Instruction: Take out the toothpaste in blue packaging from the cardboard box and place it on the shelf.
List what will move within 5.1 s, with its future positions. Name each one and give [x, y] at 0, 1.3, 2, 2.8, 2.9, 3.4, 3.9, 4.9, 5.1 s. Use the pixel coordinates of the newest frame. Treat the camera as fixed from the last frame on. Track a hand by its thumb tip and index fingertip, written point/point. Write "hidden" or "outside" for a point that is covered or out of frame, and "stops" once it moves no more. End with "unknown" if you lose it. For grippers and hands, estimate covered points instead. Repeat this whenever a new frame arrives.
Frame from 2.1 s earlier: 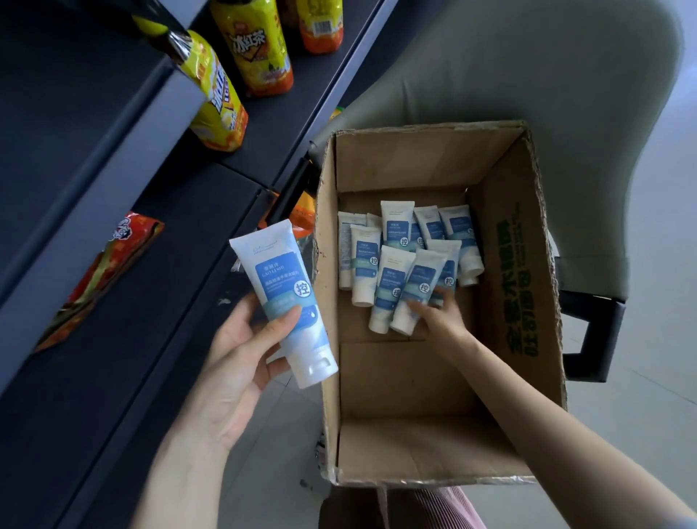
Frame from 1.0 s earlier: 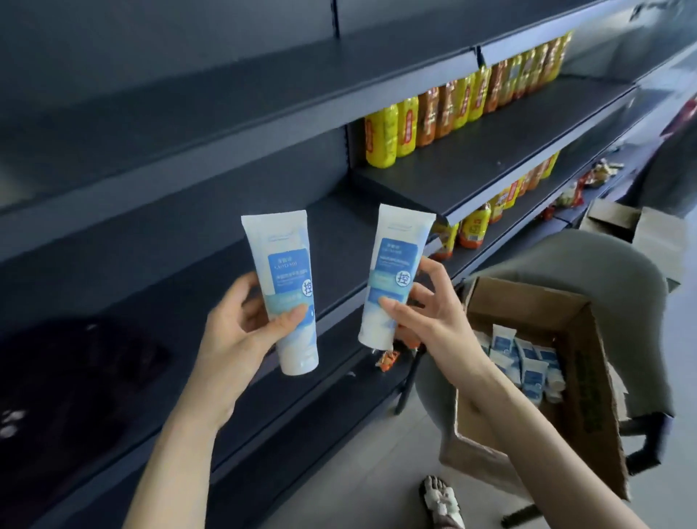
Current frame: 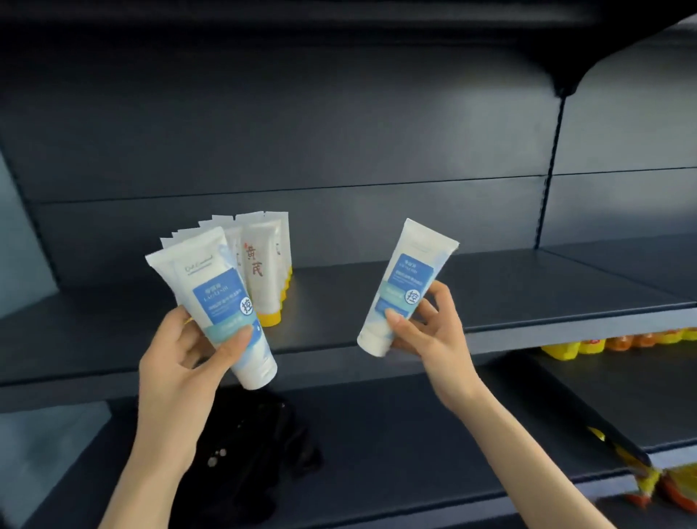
white and blue tube: [220, 307] [249, 243] [318, 225] [344, 242] [347, 234] [347, 239] [342, 235] stops
white and blue tube: [404, 287] [319, 237] stops
left hand: [250, 332]/[228, 301] [284, 266]/[251, 239] [338, 240]/[319, 217] [343, 260]/[308, 223] [333, 272]/[306, 236] [297, 317]/[283, 306] [290, 316]/[274, 286] [285, 325]/[279, 286] [320, 338]/[315, 298]
right hand: [388, 313]/[403, 284] [317, 253]/[329, 248] [353, 221]/[333, 235] [348, 267]/[347, 256] [346, 257]/[347, 248] [340, 254]/[353, 250] [336, 252]/[351, 245] [400, 279]/[409, 254] [461, 322]/[472, 284]

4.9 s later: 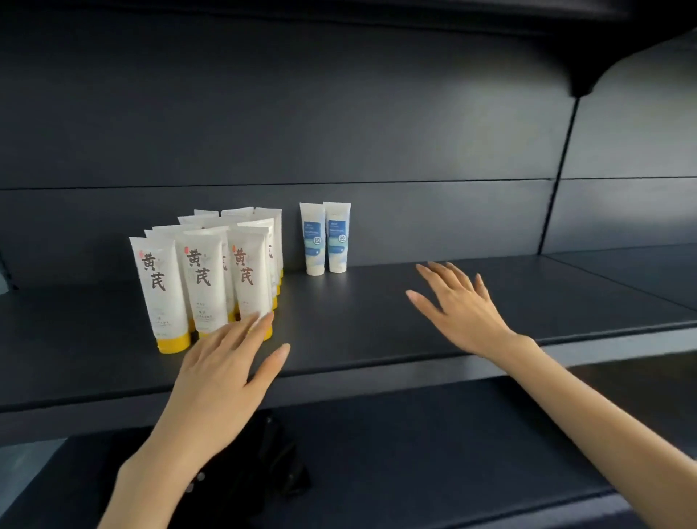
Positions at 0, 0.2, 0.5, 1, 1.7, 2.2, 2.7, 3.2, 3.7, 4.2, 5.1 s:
left hand: [283, 352]/[273, 299] [326, 369]/[316, 314] [406, 387]/[388, 327] [667, 455]/[607, 389] outside outside outside outside outside outside outside
right hand: [411, 291]/[419, 262] [486, 345]/[494, 300] [621, 416]/[628, 360] outside outside outside outside outside outside outside outside

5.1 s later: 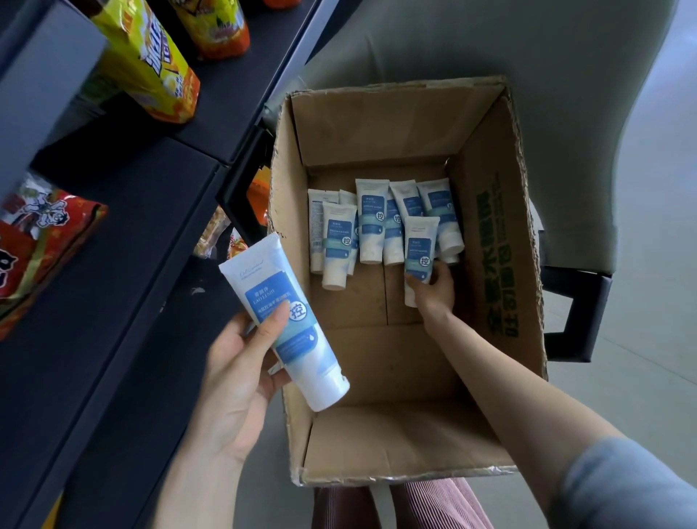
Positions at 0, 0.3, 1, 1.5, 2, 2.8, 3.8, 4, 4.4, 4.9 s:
white and blue tube: [285, 321] [286, 317] [111, 451] hidden hidden hidden hidden hidden hidden hidden
white and blue tube: [419, 257] [405, 249] [311, 281] hidden hidden hidden hidden hidden hidden hidden
left hand: [285, 312]/[288, 291] [288, 318]/[296, 288] [170, 453]/[137, 392] unknown
right hand: [408, 272]/[425, 260] [388, 265]/[406, 250] [302, 314]/[314, 271] unknown

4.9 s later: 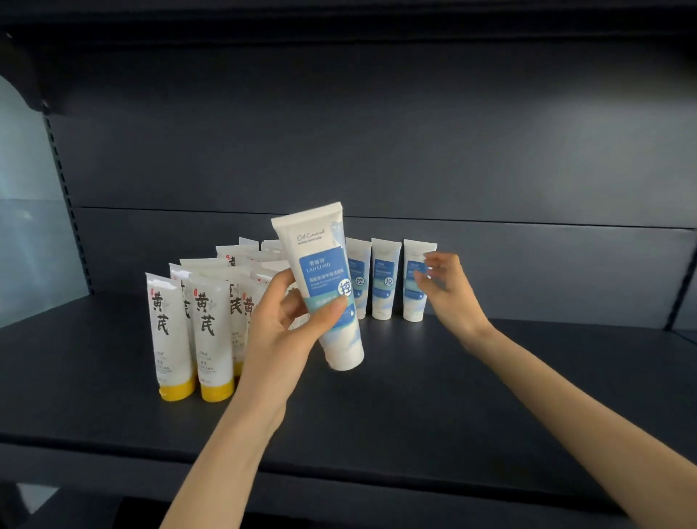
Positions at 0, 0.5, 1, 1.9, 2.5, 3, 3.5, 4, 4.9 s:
white and blue tube: [326, 286] [348, 298] [360, 319] [358, 277] [354, 284] [351, 286] [351, 286] [351, 286] hidden
left hand: [346, 304]/[328, 270] [367, 307]/[348, 282] [375, 330]/[352, 306] [257, 428]/[262, 375] [200, 425]/[226, 362] [211, 439]/[241, 378] [299, 477]/[298, 388] outside outside
right hand: [416, 270]/[422, 255] [355, 345]/[367, 279] [351, 369]/[360, 299] [342, 295]/[366, 272] [340, 304]/[364, 289] [344, 307]/[367, 294] [469, 422]/[493, 361] unknown

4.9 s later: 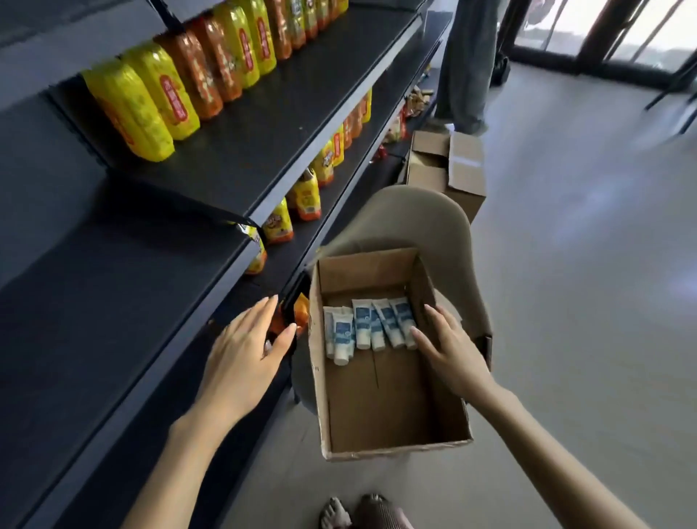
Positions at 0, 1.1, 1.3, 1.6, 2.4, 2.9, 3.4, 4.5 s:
white and blue tube: [342, 337] [340, 326] [340, 327] [339, 333] [309, 309] [293, 324] [299, 321] [148, 457]
white and blue tube: [363, 323] [363, 323] [363, 323] [363, 323] [363, 323] [363, 323] [358, 316] [299, 368]
left hand: [292, 323]/[275, 285] [311, 331]/[293, 313] [311, 330]/[297, 312] [317, 323]/[304, 309] [315, 313]/[312, 307] [294, 320]/[295, 318] [306, 316]/[301, 316] [181, 471]/[160, 432]
right hand: [409, 329]/[423, 301] [330, 347]/[353, 337] [333, 345]/[352, 337] [334, 345]/[342, 350] [315, 333]/[317, 324] [352, 334]/[368, 321] [350, 332]/[364, 317] [301, 378]/[295, 363]

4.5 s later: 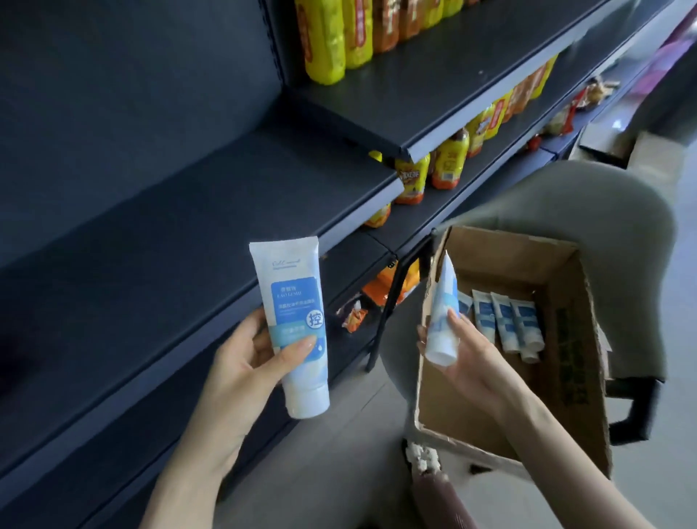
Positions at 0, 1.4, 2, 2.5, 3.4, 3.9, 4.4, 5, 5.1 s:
white and blue tube: [296, 325] hidden hidden hidden hidden hidden outside outside outside
white and blue tube: [443, 309] hidden outside outside hidden hidden hidden hidden hidden

